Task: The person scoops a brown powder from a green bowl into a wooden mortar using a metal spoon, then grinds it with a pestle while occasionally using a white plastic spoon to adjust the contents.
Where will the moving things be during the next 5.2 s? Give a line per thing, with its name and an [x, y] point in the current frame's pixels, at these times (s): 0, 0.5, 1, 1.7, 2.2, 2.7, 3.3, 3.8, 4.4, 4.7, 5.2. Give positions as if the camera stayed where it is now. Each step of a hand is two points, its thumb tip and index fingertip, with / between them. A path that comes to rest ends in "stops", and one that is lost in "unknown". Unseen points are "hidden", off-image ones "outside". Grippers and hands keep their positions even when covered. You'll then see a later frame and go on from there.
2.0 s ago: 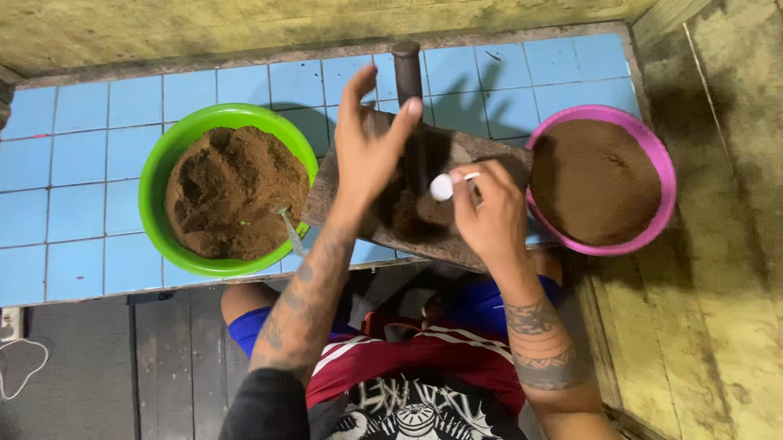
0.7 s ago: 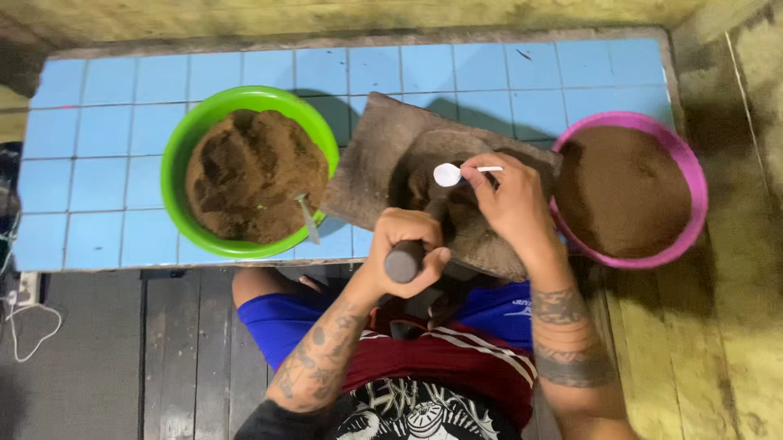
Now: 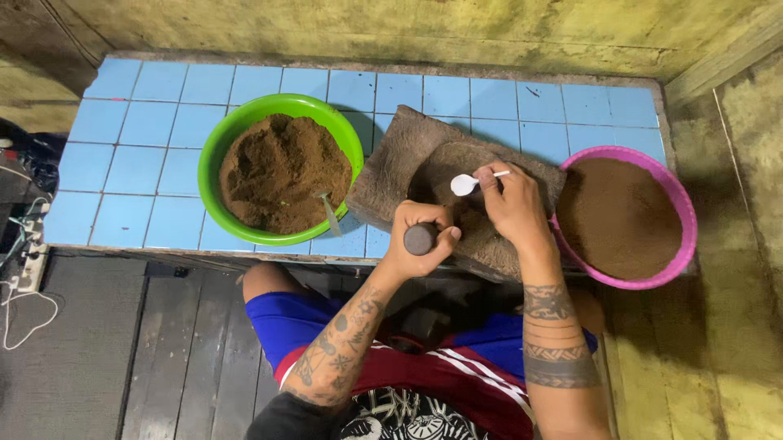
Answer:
dark wooden pestle: [428, 229] [431, 225] [436, 232] [449, 220] [450, 230] [439, 228] [439, 218] [412, 204] [449, 219] [455, 220] [459, 223]
white plastic spoon: [478, 180] [492, 178] [488, 180] [492, 170] [484, 176] [474, 201] [493, 182] [478, 177] [490, 172] [459, 194] [494, 172]
left hand: [459, 226]/[435, 244] [462, 234]/[429, 261] [468, 246]/[438, 269] [491, 242]/[453, 261] [483, 226]/[463, 246] [467, 224]/[438, 246] [467, 211]/[445, 230] [430, 193]/[414, 217] [464, 244]/[433, 270] [480, 237]/[460, 255] [480, 241]/[459, 261]
right hand: [482, 167]/[475, 178] [488, 174]/[488, 179] [493, 172]/[487, 182] [504, 168]/[489, 170] [481, 170]/[488, 172] [464, 202]/[472, 208] [495, 162]/[483, 183] [481, 165]/[474, 178] [492, 163]/[495, 165] [475, 194]/[465, 198] [496, 162]/[494, 175]

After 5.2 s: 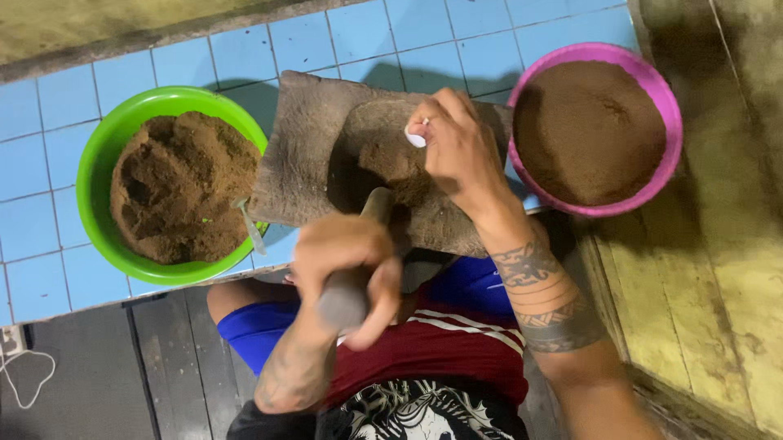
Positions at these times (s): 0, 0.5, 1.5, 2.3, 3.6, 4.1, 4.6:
dark wooden pestle: [365, 241] [345, 257] [350, 238] [347, 228] [345, 227] [337, 231] [361, 254]
white plastic spoon: [421, 131] [403, 143] [404, 146] [421, 151] [410, 153] [367, 158] [374, 150]
left hand: [394, 260]/[375, 290] [373, 291]/[350, 324] [389, 234]/[362, 262] [382, 210]/[359, 242] [371, 224]/[352, 256] [360, 220]/[350, 251] [391, 236]/[380, 266]
right hand: [419, 119]/[422, 134] [419, 132]/[400, 151] [411, 143]/[403, 151] [403, 140]/[420, 157] [386, 156]/[407, 169] [354, 157]/[356, 163] [364, 146]/[369, 144]

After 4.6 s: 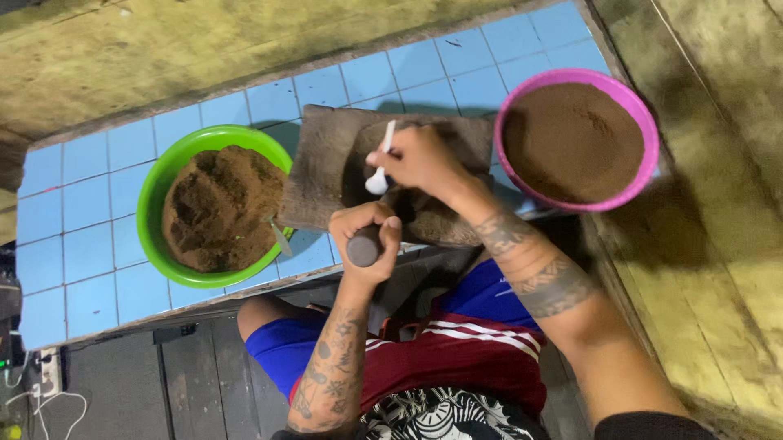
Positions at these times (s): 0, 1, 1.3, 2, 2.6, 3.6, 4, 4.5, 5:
dark wooden pestle: [373, 230] [378, 204] [362, 202] [380, 208] [363, 211] [375, 214] [376, 214] [374, 213] [368, 209]
white plastic spoon: [383, 160] [416, 131] [406, 158] [406, 156] [407, 155] [397, 148] [388, 163] [411, 140] [407, 142]
left hand: [397, 211]/[390, 242] [393, 190]/[385, 219] [367, 184]/[370, 213] [414, 222]/[386, 251] [388, 194]/[371, 224] [399, 210]/[383, 237] [399, 210]/[381, 237] [399, 211]/[380, 240] [396, 208]/[370, 247]
right hand: [374, 157]/[379, 157] [417, 128]/[416, 134] [410, 160]/[404, 159] [392, 149]/[406, 162] [398, 151]/[409, 166] [398, 146]/[390, 154] [397, 154]/[386, 159] [402, 131]/[403, 141] [398, 128]/[412, 146]

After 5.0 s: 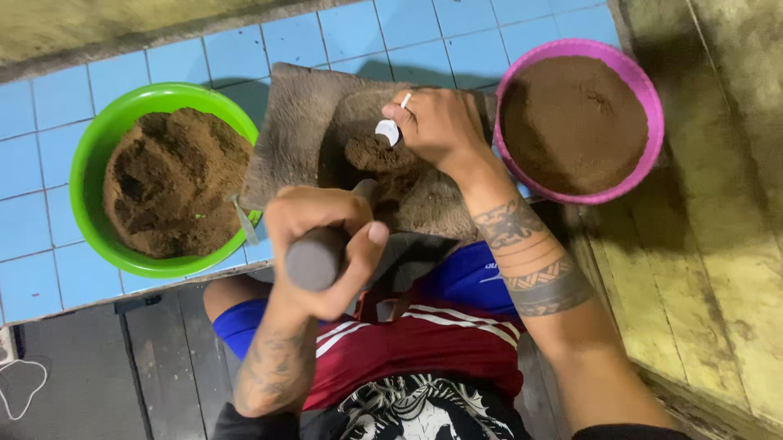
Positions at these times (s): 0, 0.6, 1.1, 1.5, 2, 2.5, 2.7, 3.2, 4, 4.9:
dark wooden pestle: [345, 220] [343, 203] [337, 207] [345, 225] [355, 207] [349, 215] [349, 213] [341, 227] [326, 205] [325, 195]
white plastic spoon: [394, 120] [375, 129] [405, 112] [387, 123] [390, 124] [369, 139] [395, 116] [385, 127] [396, 122] [381, 137]
left hand: [380, 221]/[347, 265] [370, 197]/[346, 229] [356, 197]/[338, 231] [379, 229]/[352, 279] [380, 203]/[362, 238] [376, 204]/[358, 237] [373, 205]/[359, 236] [382, 239]/[351, 275] [347, 195]/[337, 235] [334, 182]/[324, 218]
right hand: [384, 103]/[400, 124] [369, 124]/[367, 130] [402, 99]/[402, 103] [387, 124]/[396, 136] [381, 112]/[395, 126] [370, 120]/[370, 131] [391, 105]/[390, 116] [398, 125]/[377, 125] [413, 120]/[395, 128] [396, 131]/[382, 138]

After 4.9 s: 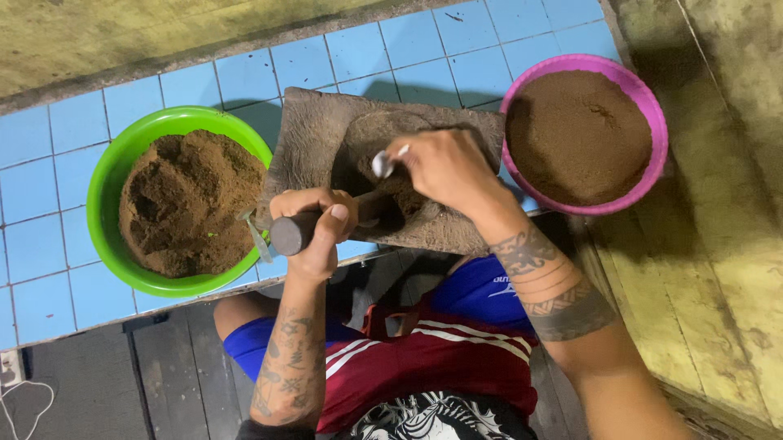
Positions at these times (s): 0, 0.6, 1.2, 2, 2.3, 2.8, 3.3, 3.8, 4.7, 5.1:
dark wooden pestle: [339, 218] [340, 220] [338, 222] [375, 222] [371, 236] [370, 236] [368, 243] [356, 228] [346, 237] [348, 237]
white plastic spoon: [390, 159] [385, 164] [414, 142] [425, 123] [405, 144] [406, 142] [408, 139] [403, 148] [413, 148] [398, 152]
left hand: [348, 205]/[338, 240] [349, 204]/[338, 238] [346, 209]/[337, 241] [401, 222]/[378, 250] [395, 242]/[370, 269] [397, 237]/[375, 266] [400, 258]/[374, 294] [378, 224]/[358, 251] stops
right hand: [404, 153]/[391, 160] [407, 158]/[390, 164] [403, 130]/[408, 142] [423, 108]/[423, 121] [425, 141]/[403, 152] [400, 148]/[404, 170] [402, 131]/[408, 142] [411, 139]/[402, 152] [408, 146]/[411, 155] [390, 152]/[389, 160]

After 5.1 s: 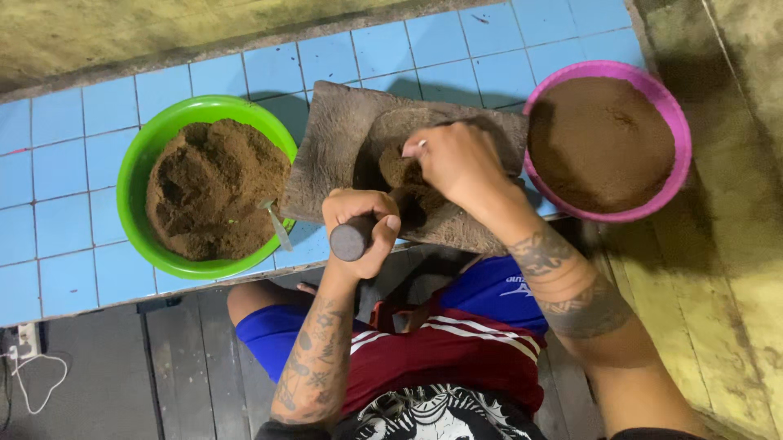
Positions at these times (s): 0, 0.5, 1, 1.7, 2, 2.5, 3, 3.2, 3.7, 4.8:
dark wooden pestle: [369, 225] [377, 217] [381, 219] [379, 208] [365, 209] [367, 208] [368, 243] [382, 212] [375, 217] [375, 218]
white plastic spoon: [420, 145] [433, 142] [436, 129] [434, 147] [420, 143] [436, 142] [450, 129] [437, 136] [463, 141] [423, 149]
left hand: [401, 211]/[383, 239] [398, 211]/[381, 239] [398, 209]/[382, 242] [394, 198]/[374, 226] [380, 202]/[366, 233] [383, 201]/[367, 233] [397, 261]/[363, 294] [403, 211]/[381, 236] stops
right hand: [411, 146]/[410, 153] [435, 131]/[427, 139] [435, 114]/[436, 125] [438, 144]/[430, 154] [423, 140]/[420, 144] [444, 135]/[437, 141] [452, 125]/[451, 128] [440, 131]/[437, 136] [467, 129]/[465, 137] [434, 153]/[423, 154]

